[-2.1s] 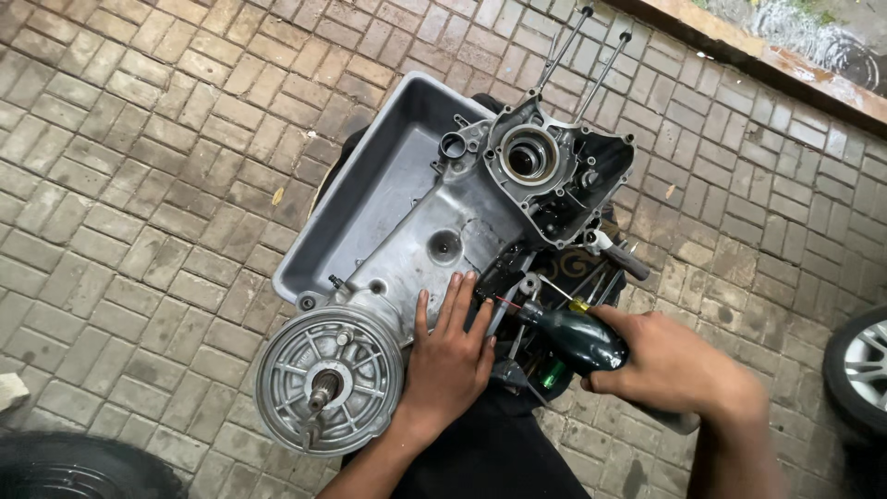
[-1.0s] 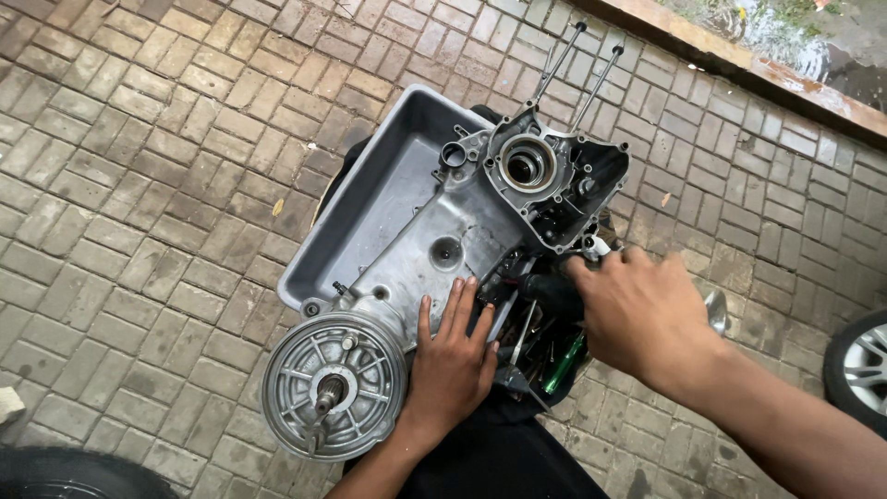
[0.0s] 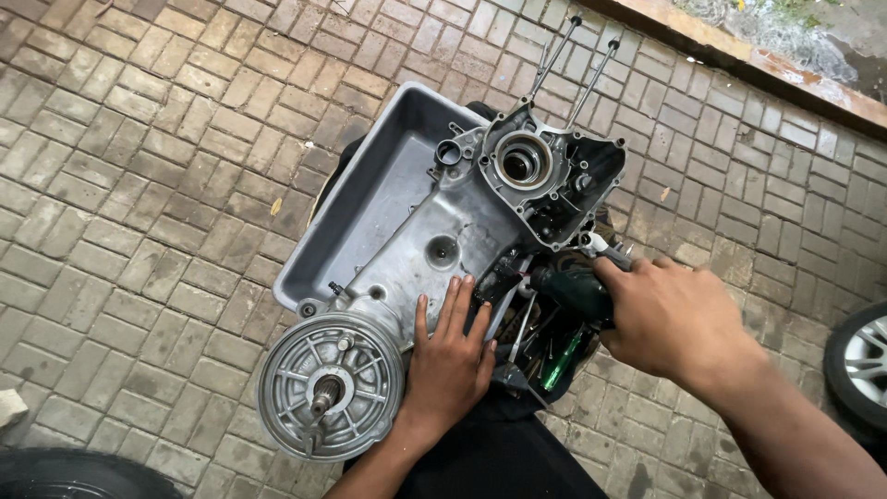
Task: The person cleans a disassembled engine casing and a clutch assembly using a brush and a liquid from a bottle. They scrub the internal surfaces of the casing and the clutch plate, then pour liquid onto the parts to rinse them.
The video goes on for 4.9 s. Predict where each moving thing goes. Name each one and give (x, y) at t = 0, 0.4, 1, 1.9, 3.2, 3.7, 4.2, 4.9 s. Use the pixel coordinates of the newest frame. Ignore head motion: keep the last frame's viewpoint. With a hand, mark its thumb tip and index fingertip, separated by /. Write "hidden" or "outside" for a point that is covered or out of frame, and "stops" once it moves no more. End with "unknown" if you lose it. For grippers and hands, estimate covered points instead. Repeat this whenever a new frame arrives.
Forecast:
dark green bottle with red nozzle: (578, 292) (616, 310) (584, 263) stops
thin white-handled brush: (521, 328) (521, 328) (521, 328) (604, 316) (559, 283) (562, 283) (560, 281) (553, 281)
right hand: (602, 324)/(605, 287) (609, 354)/(610, 285) (546, 268)/(599, 253) (560, 323)/(563, 315) (515, 268)/(520, 275) (514, 269)/(526, 282) (519, 270)/(529, 284) (513, 265)/(520, 274)

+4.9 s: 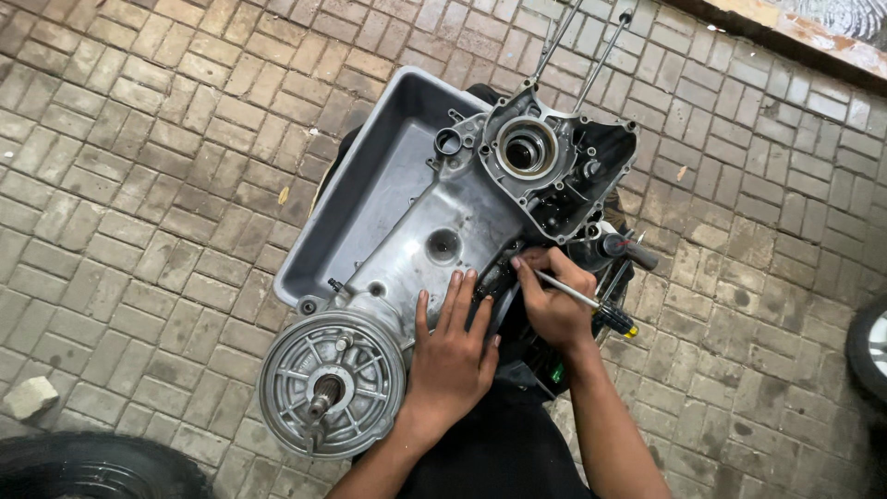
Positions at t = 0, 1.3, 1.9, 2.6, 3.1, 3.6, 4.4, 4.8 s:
thin white-handled brush: (556, 283) (557, 290) (544, 295) (549, 292) (548, 292) (557, 296) (554, 285) (530, 297)
right hand: (517, 260)/(525, 269) (512, 269)/(523, 280) (508, 268)/(519, 280) (517, 266)/(525, 278) (508, 272)/(515, 279) (509, 280)/(517, 286) (519, 262)/(526, 273) (492, 280)/(503, 292)

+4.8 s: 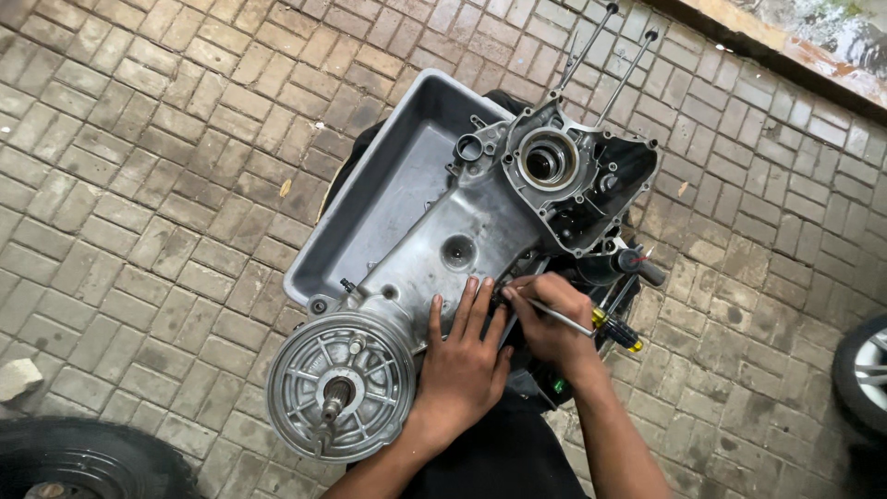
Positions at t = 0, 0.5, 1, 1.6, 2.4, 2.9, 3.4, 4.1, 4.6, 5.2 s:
thin white-handled brush: (547, 310) (561, 299) (562, 298) (553, 323) (542, 351) (510, 365) (503, 373) (491, 365) (493, 368) (517, 384)
left hand: (509, 348)/(505, 301) (508, 350)/(504, 308) (509, 350)/(504, 310) (485, 351)/(491, 323) (470, 342)/(480, 301) (468, 347)/(476, 297) (478, 339)/(478, 299) (473, 348)/(479, 298) (466, 344)/(476, 299) (466, 351)/(477, 303)
right hand: (508, 291)/(518, 303) (519, 283)/(529, 296) (520, 282)/(529, 292) (506, 316)/(525, 328) (495, 326)/(504, 335) (482, 335)/(490, 339) (484, 325)/(494, 339) (483, 317)/(487, 316) (474, 324)/(478, 333) (481, 335)/(490, 350)

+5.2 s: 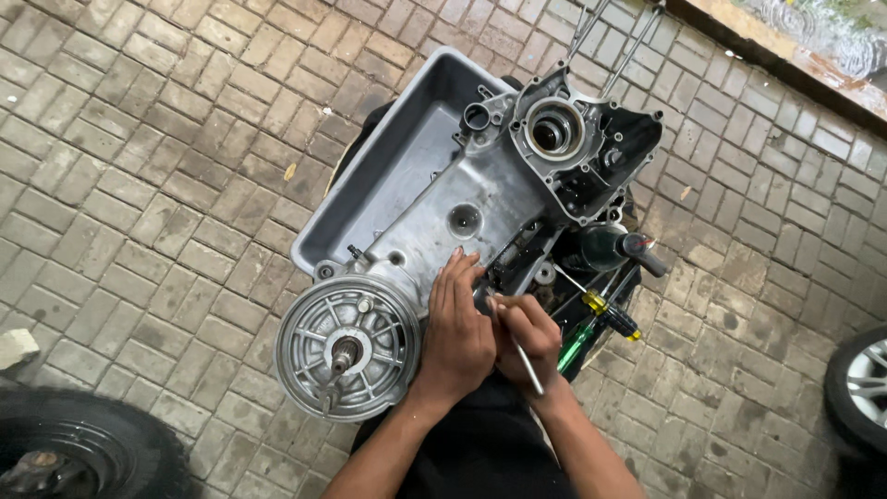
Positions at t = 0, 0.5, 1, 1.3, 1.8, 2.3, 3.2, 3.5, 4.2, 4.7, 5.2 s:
thin white-handled brush: (520, 351) (502, 344) (515, 343) (521, 342) (589, 295) (574, 306) (568, 266) (579, 273) (585, 265) (587, 265) (577, 262)
right hand: (487, 302)/(494, 318) (482, 298)/(483, 304) (486, 303)/(491, 319) (488, 299)/(495, 314) (553, 260)/(558, 273) (533, 265)/(543, 283) (537, 235)/(536, 240) (542, 242)/(543, 248) (548, 240)/(551, 240) (543, 241)/(545, 243) (545, 231)/(545, 237)

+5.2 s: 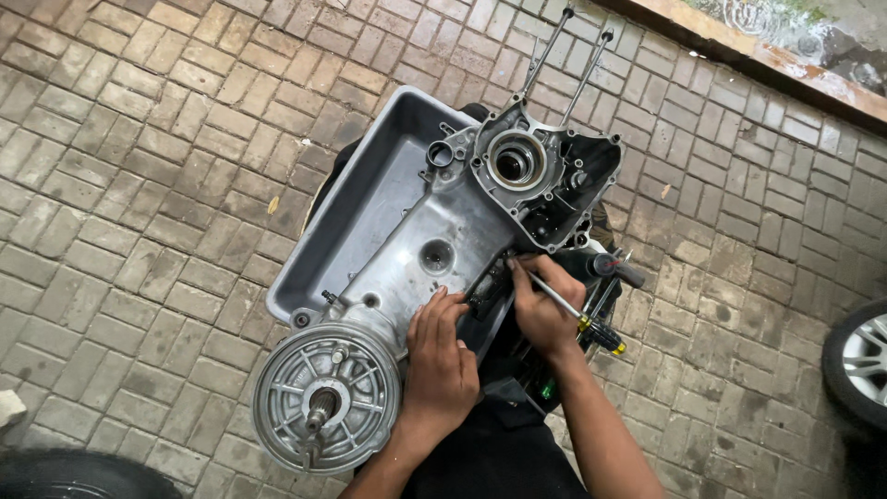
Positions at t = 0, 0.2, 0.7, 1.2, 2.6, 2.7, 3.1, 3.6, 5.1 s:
thin white-handled brush: (547, 290) (551, 287) (555, 287) (524, 317) (531, 302) (535, 296) (526, 310) (531, 295) (519, 285)
right hand: (514, 262)/(515, 267) (508, 268)/(511, 277) (509, 268)/(511, 268) (490, 284)/(494, 292) (484, 295)/(492, 298) (494, 282)/(499, 281) (480, 301)/(486, 303) (485, 286)/(492, 295) (483, 278)/(494, 290)

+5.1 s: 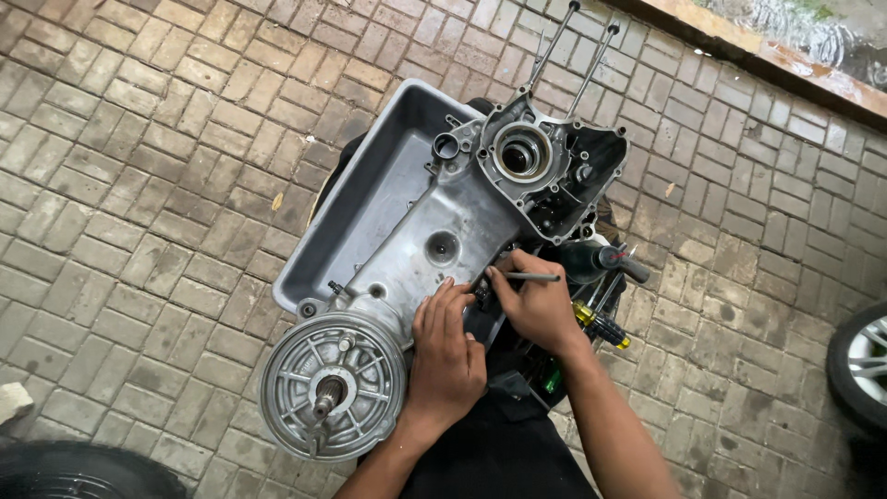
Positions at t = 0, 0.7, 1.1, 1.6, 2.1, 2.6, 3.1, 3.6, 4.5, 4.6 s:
thin white-handled brush: (525, 276) (527, 298) (545, 287) (544, 297) (542, 293) (540, 295) (544, 301) (541, 290) (538, 278) (525, 296)
right hand: (489, 269)/(500, 281) (483, 287)/(492, 294) (501, 271)/(508, 278) (543, 280)/(537, 295) (533, 283)/(525, 294) (534, 289)/(525, 296) (532, 304)/(524, 298) (520, 286)/(523, 292) (524, 275)/(522, 282) (506, 293)/(503, 296)

